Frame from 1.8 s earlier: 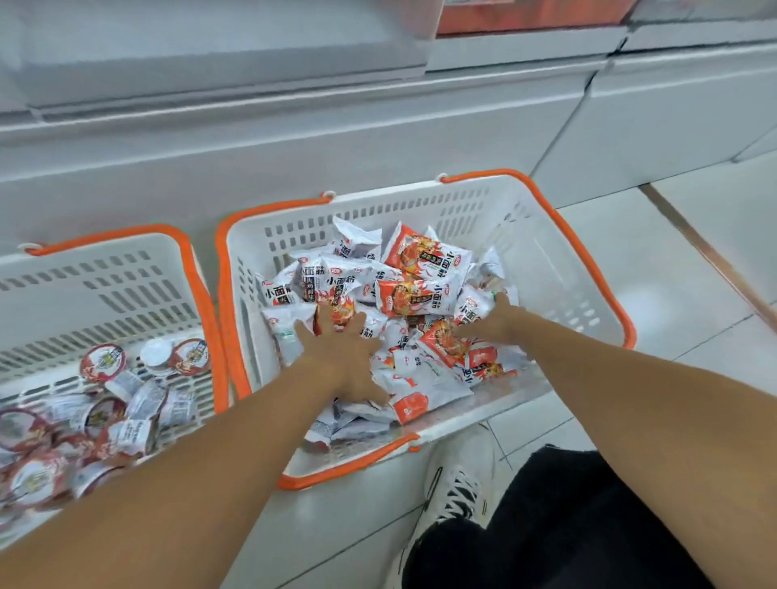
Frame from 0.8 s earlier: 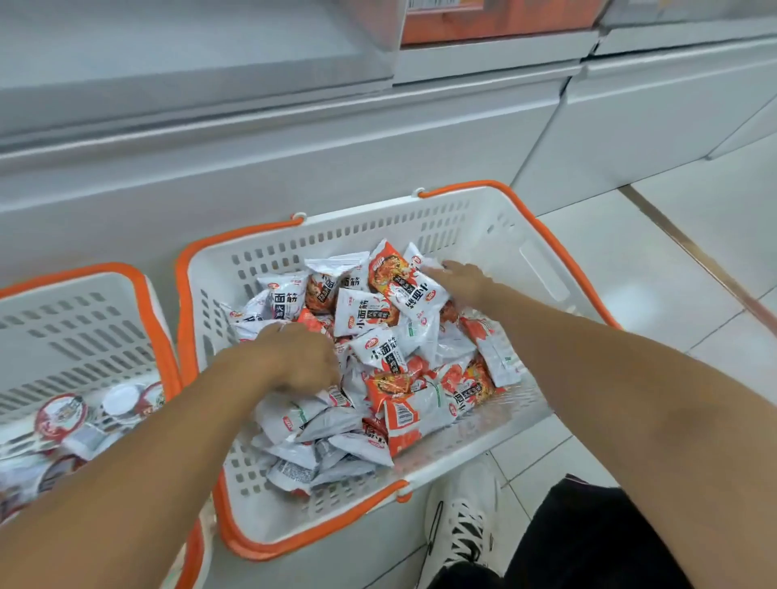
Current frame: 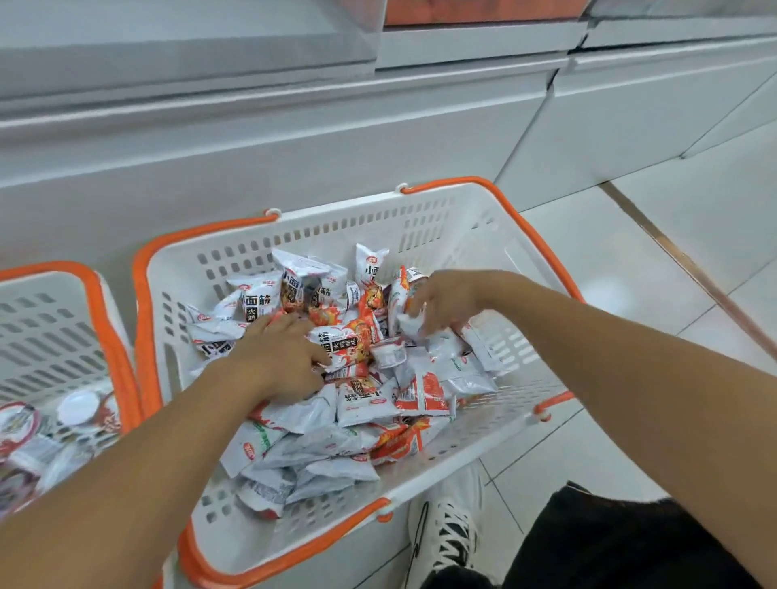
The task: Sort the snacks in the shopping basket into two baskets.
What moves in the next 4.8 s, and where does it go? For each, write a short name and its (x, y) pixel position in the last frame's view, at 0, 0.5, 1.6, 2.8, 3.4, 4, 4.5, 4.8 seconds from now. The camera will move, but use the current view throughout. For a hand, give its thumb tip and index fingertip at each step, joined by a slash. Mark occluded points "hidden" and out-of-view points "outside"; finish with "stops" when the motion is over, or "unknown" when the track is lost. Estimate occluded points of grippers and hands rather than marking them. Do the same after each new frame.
small white snack cup: (388, 353) hidden (185, 234) hidden hidden hidden hidden hidden
bunch of small white snack cups: hidden (417, 276) (253, 238) hidden hidden hidden hidden hidden
left hand: (330, 374)/(338, 355) (423, 376)/(418, 340) (179, 249)/(173, 218) (381, 344)/(368, 287) (366, 352)/(351, 326) (332, 342)/(321, 336) (355, 329)/(350, 296) (363, 347)/(381, 315)
right hand: (421, 334)/(411, 324) (405, 294)/(415, 267) (219, 246)/(235, 250) (397, 327)/(423, 287) (413, 309)/(404, 305) (365, 305)/(368, 282) (389, 333)/(398, 316) (386, 361)/(398, 313)

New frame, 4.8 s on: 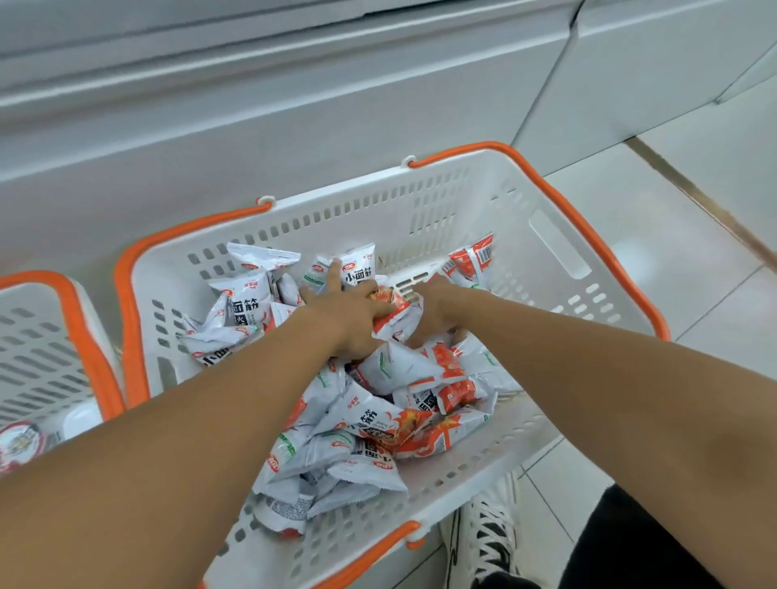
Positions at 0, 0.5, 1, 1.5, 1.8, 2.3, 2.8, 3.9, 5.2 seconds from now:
bunch of small white snack cups: hidden hidden hidden hidden hidden hidden hidden (352, 314) (313, 277)
bunch of small white snack cups: hidden hidden hidden hidden hidden hidden hidden (401, 365) (385, 241)
white and orange snack packet: hidden (465, 384) (553, 360) hidden hidden hidden hidden hidden hidden
left hand: (378, 340)/(395, 304) (370, 366)/(353, 373) (428, 426)/(364, 401) (379, 368)/(357, 335) (366, 394)/(355, 381) (304, 421)/(318, 346) (362, 328)/(380, 295) (319, 324)/(327, 325) (333, 307)/(322, 274)
right hand: (404, 353)/(413, 299) (389, 357)/(400, 319) (501, 374)/(483, 360) (393, 356)/(392, 333) (418, 352)/(417, 325) (393, 413)/(372, 388) (428, 335)/(411, 313) (393, 380)/(385, 347) (353, 230)/(340, 246)

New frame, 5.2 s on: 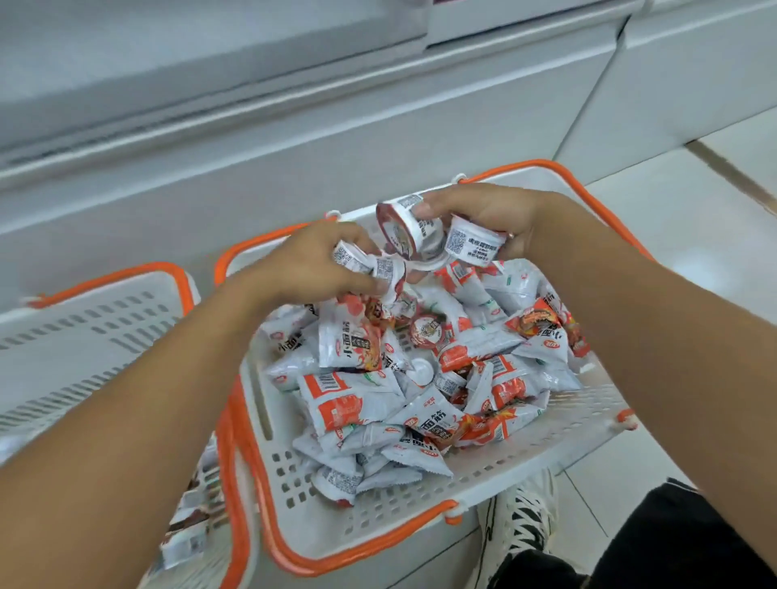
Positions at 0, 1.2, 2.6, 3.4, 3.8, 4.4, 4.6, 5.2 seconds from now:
bunch of small white snack cups: hidden hidden hidden hidden hidden hidden (433, 376) (411, 344)
left hand: (388, 292)/(379, 264) (365, 262)/(359, 262) (468, 404)/(432, 353) (446, 400)/(440, 385) (473, 404)/(429, 394) (393, 307)/(387, 313) (401, 330)/(397, 305) (378, 340)/(388, 320)
right hand: (408, 226)/(396, 240) (437, 315)/(428, 304) (443, 382)/(444, 351) (442, 302)/(442, 299) (418, 320)/(412, 310) (435, 336)/(441, 334) (441, 369)/(431, 337) (428, 388)/(407, 329)

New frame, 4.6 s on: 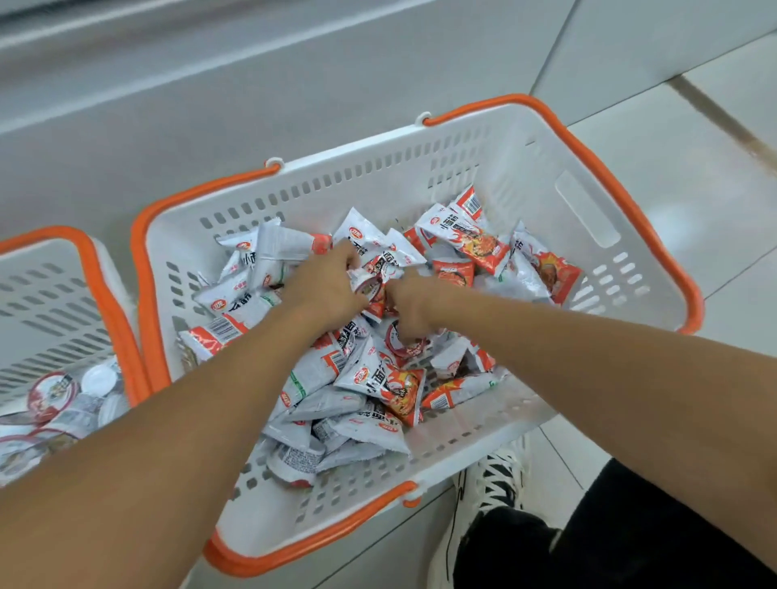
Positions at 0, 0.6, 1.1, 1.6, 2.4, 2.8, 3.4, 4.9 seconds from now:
bunch of small white snack cups: (363, 283) (359, 291) (131, 207) outside hidden hidden hidden hidden
bunch of small white snack cups: (404, 340) (369, 308) (279, 225) (14, 474) hidden hidden hidden hidden
left hand: (366, 294)/(360, 266) (342, 306)/(353, 283) (143, 213)/(178, 196) outside (374, 302)/(379, 231) (327, 289)/(326, 279) (385, 354)/(338, 286) (352, 364)/(336, 309)
right hand: (411, 333)/(401, 299) (399, 353)/(376, 292) (279, 222)/(206, 180) outside/(14, 430) (411, 290)/(404, 266) (370, 316)/(361, 281) (340, 294)/(383, 248) (332, 306)/(347, 264)

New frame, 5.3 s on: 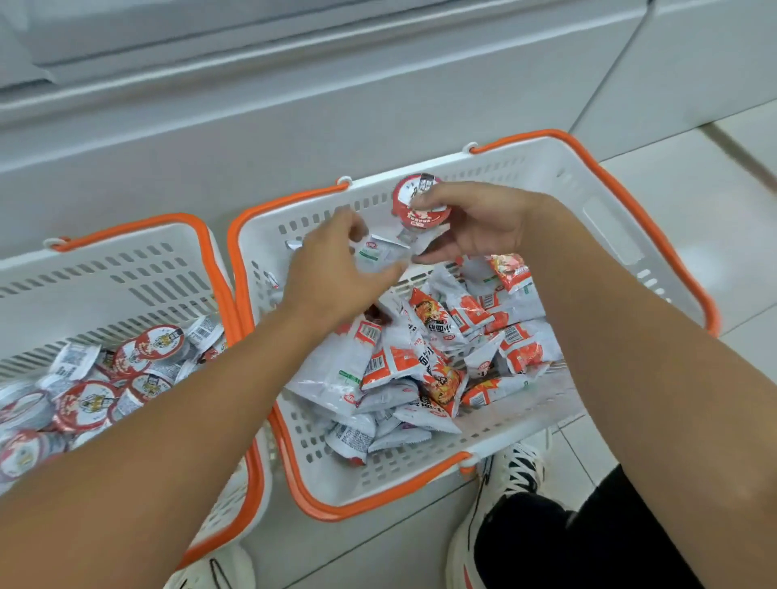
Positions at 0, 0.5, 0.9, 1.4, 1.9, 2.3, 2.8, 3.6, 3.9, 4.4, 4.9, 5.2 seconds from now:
red-lidded snack cup: (420, 202) (18, 328) (11, 385) hidden hidden hidden hidden hidden hidden hidden hidden hidden
bunch of red-lidded snack cups: hidden hidden hidden hidden hidden hidden hidden (402, 390) (395, 377) (236, 261) (40, 484) hidden
bunch of red-lidded snack cups: hidden hidden hidden hidden (459, 406) (459, 406) (459, 406) (464, 382) (435, 393) (338, 337) outside hidden
left hand: (410, 264)/(371, 233) (65, 343)/(15, 288) (59, 423)/(38, 390) (335, 398)/(331, 371) (327, 390)/(297, 399) (336, 395)/(315, 392) (396, 388)/(357, 384) (400, 407)/(401, 359) (403, 403)/(386, 356) (285, 248)/(270, 234) (70, 441)/(34, 458) (135, 242)/(134, 241)
right hand: (406, 210)/(395, 216) (2, 345)/(11, 347) (193, 244)/(189, 244) (482, 320)/(465, 288) (419, 367)/(410, 355) (358, 351)/(346, 331) (425, 322)/(437, 315) (431, 379)/(434, 357) (450, 407)/(404, 373) (336, 278)/(323, 275) (113, 481)/(127, 438) (250, 219)/(241, 212)

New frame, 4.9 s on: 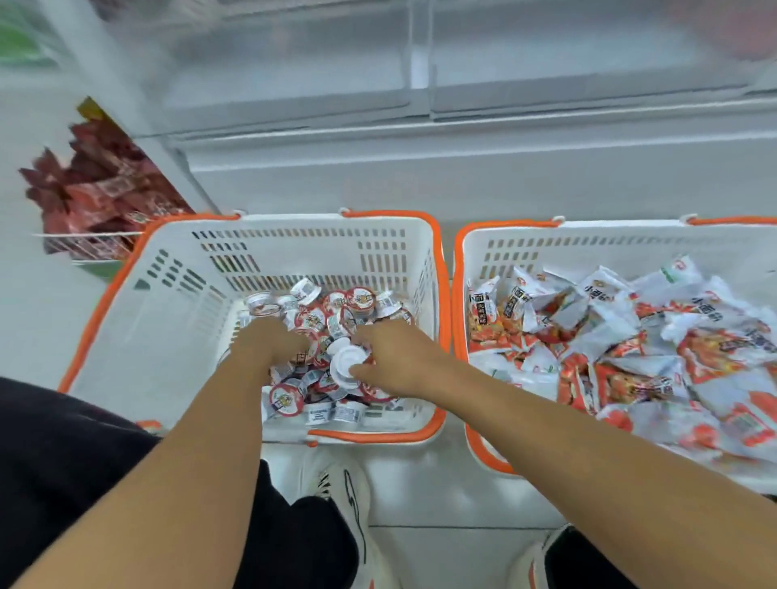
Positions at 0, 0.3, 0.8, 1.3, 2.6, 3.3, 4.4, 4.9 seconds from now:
white snack cup with printed label: (495, 428) (495, 428) (495, 428) (495, 428) (510, 341) hidden hidden hidden
left hand: (314, 339)/(287, 341) (428, 223)/(425, 222) (491, 324)/(469, 335) (491, 323)/(472, 335) (527, 360)/(527, 335) (319, 284)/(315, 267) (499, 367)/(478, 338) (486, 345)/(466, 334)
right hand: (350, 370)/(356, 349) (495, 228)/(487, 222) (591, 341)/(583, 309) (485, 397)/(476, 341) (525, 322)/(527, 336) (396, 303)/(368, 284) (547, 392)/(572, 379) (500, 326)/(507, 328)

